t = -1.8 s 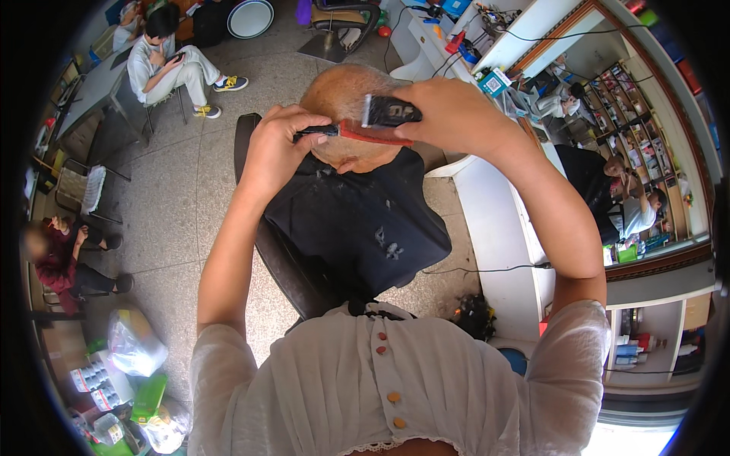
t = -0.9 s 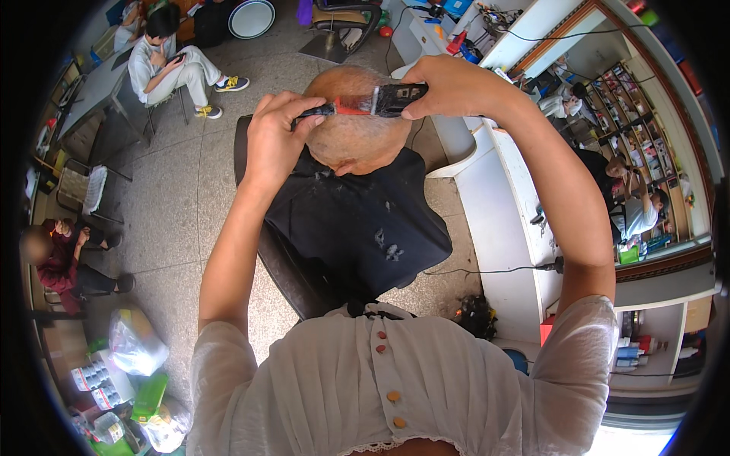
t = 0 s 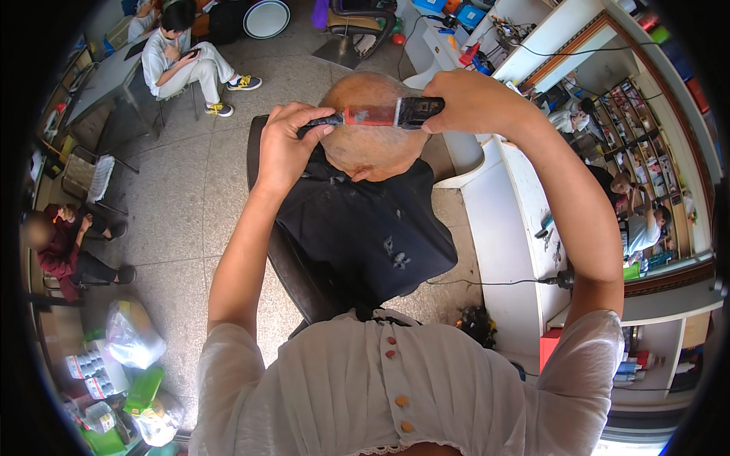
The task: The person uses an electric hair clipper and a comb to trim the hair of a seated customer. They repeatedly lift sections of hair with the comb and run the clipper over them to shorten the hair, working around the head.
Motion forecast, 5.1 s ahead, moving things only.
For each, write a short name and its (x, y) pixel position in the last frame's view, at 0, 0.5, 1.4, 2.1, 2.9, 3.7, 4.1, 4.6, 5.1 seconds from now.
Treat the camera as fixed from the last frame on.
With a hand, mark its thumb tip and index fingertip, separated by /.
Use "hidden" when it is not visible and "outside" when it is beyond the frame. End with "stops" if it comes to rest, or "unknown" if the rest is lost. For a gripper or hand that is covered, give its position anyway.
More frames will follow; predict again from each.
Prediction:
red comb with black handle: (359, 117) (356, 101) (375, 129) (372, 139) (365, 129) (360, 122) (381, 115) (385, 126) (389, 127)
black electric hair clipper: (429, 111) (461, 95) (453, 136) (421, 134) (415, 130) (413, 118) (484, 122) (461, 131) (464, 135)
left hand: (328, 130)/(330, 110) (323, 130)/(323, 127) (340, 147)/(341, 128) (344, 152)/(347, 134) (335, 144)/(337, 125) (333, 135)/(335, 114) (345, 123)/(348, 103) (351, 133)/(351, 114) (357, 136)/(357, 116)
right hand: (432, 126)/(436, 106) (452, 108)/(452, 90) (451, 152)/(448, 129) (428, 153)/(421, 119) (418, 152)/(415, 120) (420, 135)/(418, 114) (473, 130)/(469, 122) (455, 145)/(449, 135) (456, 146)/(453, 140)

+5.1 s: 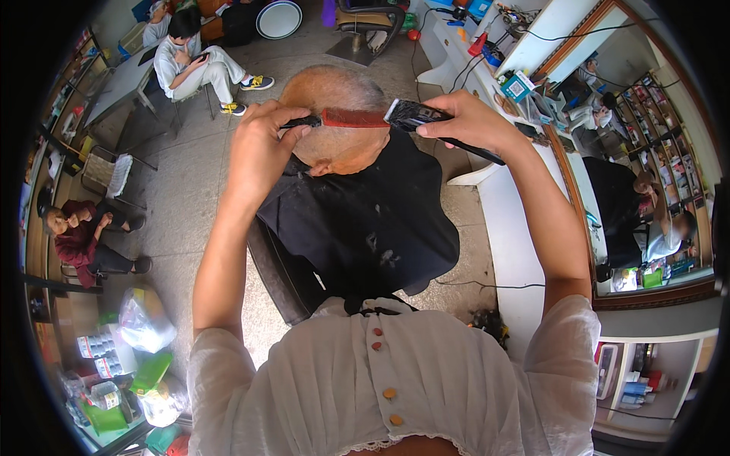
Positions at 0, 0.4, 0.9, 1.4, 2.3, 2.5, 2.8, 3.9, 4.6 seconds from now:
red comb with black handle: (339, 117) (336, 108) (334, 107) (331, 106) (323, 99) (322, 98) (325, 93) (339, 123) (333, 130)
black electric hair clipper: (431, 120) (423, 115) (386, 103) (422, 100) (402, 86) (375, 82) (422, 80) (411, 117) (417, 122)
left hand: (305, 130)/(303, 110) (304, 123)/(301, 103) (305, 124)/(305, 103) (301, 122)/(298, 103) (296, 111)/(290, 94) (296, 109)/(292, 92) (293, 124)/(290, 124) (307, 148)/(308, 127) (301, 154)/(300, 133)
right hand: (420, 132)/(421, 126) (417, 132)/(417, 121) (391, 123)/(385, 97) (418, 114)/(418, 104) (393, 98)/(396, 90) (371, 96)/(377, 87) (410, 87)/(407, 83) (413, 135)/(407, 102) (418, 138)/(416, 112)

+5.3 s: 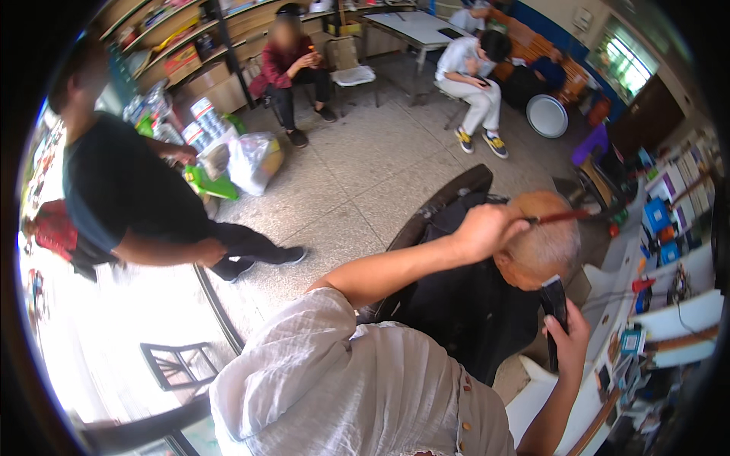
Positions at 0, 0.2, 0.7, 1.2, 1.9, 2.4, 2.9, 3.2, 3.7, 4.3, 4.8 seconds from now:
red comb with black handle: (550, 218) (547, 271) (551, 266) (559, 261) (564, 263) (569, 204) (590, 227) (592, 227) (547, 247) (553, 246) (555, 245)
black electric hair clipper: (554, 313) (559, 321) (564, 332) (565, 346) (563, 349) (564, 344) (566, 344) (565, 343) (572, 320) (572, 296) (575, 282)
left hand: (522, 228)/(518, 220) (523, 264)/(523, 252) (530, 267)/(523, 256) (538, 266)/(530, 255) (543, 261)/(536, 254) (540, 198)/(534, 193) (570, 223)/(561, 214) (571, 224)/(564, 213) (524, 228)/(539, 220) (528, 231)/(545, 223) (531, 232)/(550, 225)
right hand: (548, 318)/(557, 295) (557, 323)/(560, 304) (566, 332)/(567, 314) (570, 344)/(569, 329) (569, 346)/(567, 331) (568, 336)/(565, 329) (572, 339)/(568, 332) (569, 339)/(565, 332) (567, 319)/(571, 304) (561, 305)/(570, 286) (567, 295)/(581, 270)

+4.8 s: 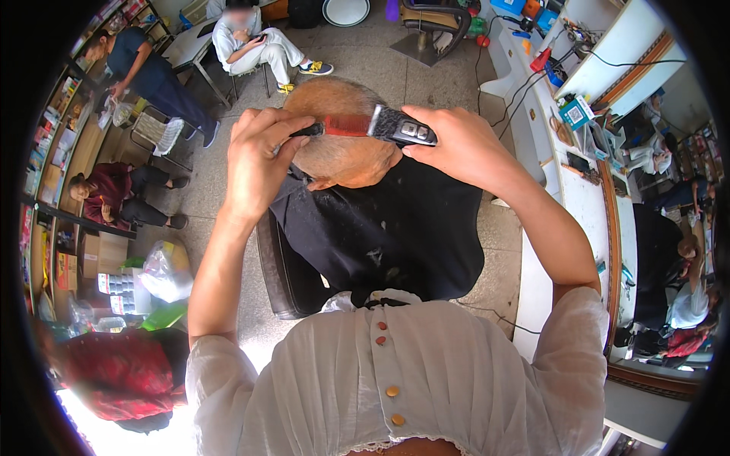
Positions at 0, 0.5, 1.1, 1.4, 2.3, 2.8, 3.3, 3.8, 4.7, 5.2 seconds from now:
red comb with black handle: (338, 125) (340, 124) (355, 132) (318, 93) (317, 126) (337, 163) (334, 143) (346, 155) (346, 141) (360, 162)
black electric hair clipper: (409, 130) (439, 130) (404, 109) (455, 108) (451, 140) (434, 149) (424, 144) (437, 122) (420, 135) (409, 120)
left hand: (302, 143)/(308, 118) (303, 135)/(307, 113) (317, 133)/(330, 114) (311, 114)/(309, 102) (288, 166)/(285, 160) (297, 185)/(298, 161) (290, 167)/(294, 148) (303, 174)/(312, 149) (307, 168)/(314, 145) (315, 176)/(323, 150)
right hand: (410, 150)/(407, 112) (431, 149)/(427, 135) (404, 127)/(392, 114) (443, 113)/(428, 91) (444, 156)/(433, 128) (426, 172)/(431, 131) (424, 164)/(422, 127) (431, 137)/(429, 107) (422, 157)/(412, 127) (413, 139)/(403, 104)

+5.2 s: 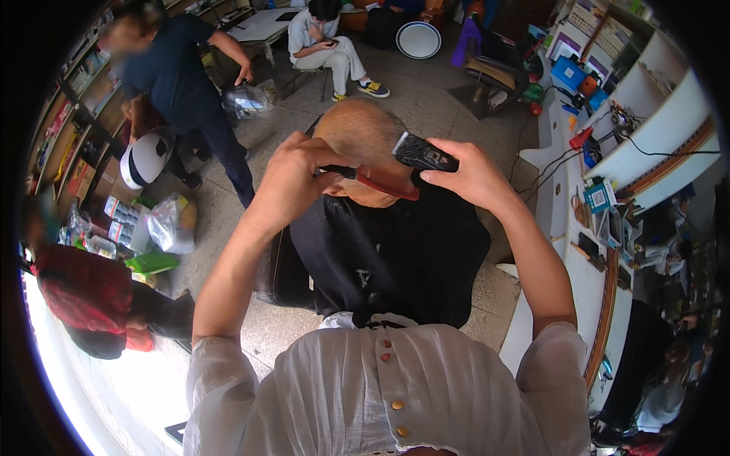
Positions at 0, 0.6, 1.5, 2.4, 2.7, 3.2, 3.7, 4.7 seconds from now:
red comb with black handle: (374, 179) (370, 140) (375, 125) (373, 118) (381, 101) (379, 138) (342, 163) (256, 312)
black electric hair clipper: (431, 157) (446, 161) (448, 146) (442, 139) (471, 133) (465, 158) (446, 189) (255, 299)
left hand: (333, 178)/(347, 158) (332, 143)/(342, 124) (342, 123)/(353, 106) (350, 116)/(360, 104) (360, 117)/(357, 112) (356, 166)/(348, 162) (316, 193)/(316, 188) (264, 331)/(269, 329)
right hand: (429, 175)/(431, 142) (440, 179)/(437, 158) (439, 157)/(434, 151) (431, 145)/(428, 143) (464, 120)/(456, 118) (464, 132)/(442, 127) (448, 159)/(422, 152) (253, 301)/(244, 297)

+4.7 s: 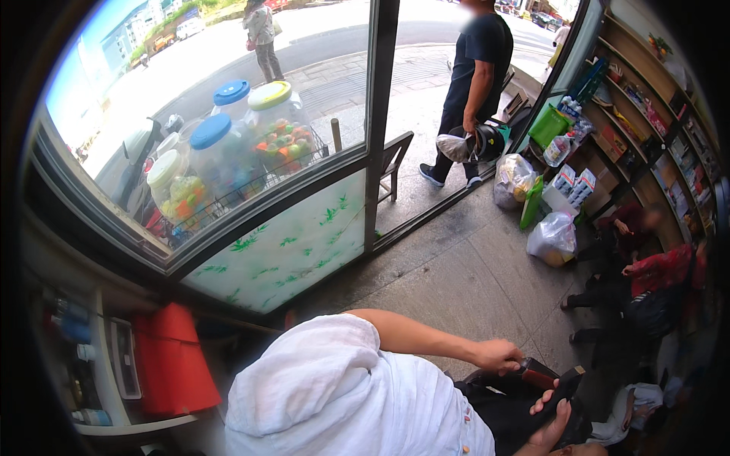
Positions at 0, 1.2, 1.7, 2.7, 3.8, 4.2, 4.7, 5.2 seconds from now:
red comb with black handle: (534, 372) hidden outside outside outside outside outside outside
black electric hair clipper: (559, 396) hidden outside outside outside outside outside outside
left hand: (517, 370)/(512, 370) (518, 408)/(516, 405) (558, 452)/(558, 452) outside outside outside outside outside
right hand: (564, 400)/(558, 381) (539, 454)/(542, 436) outside outside outside outside outside outside

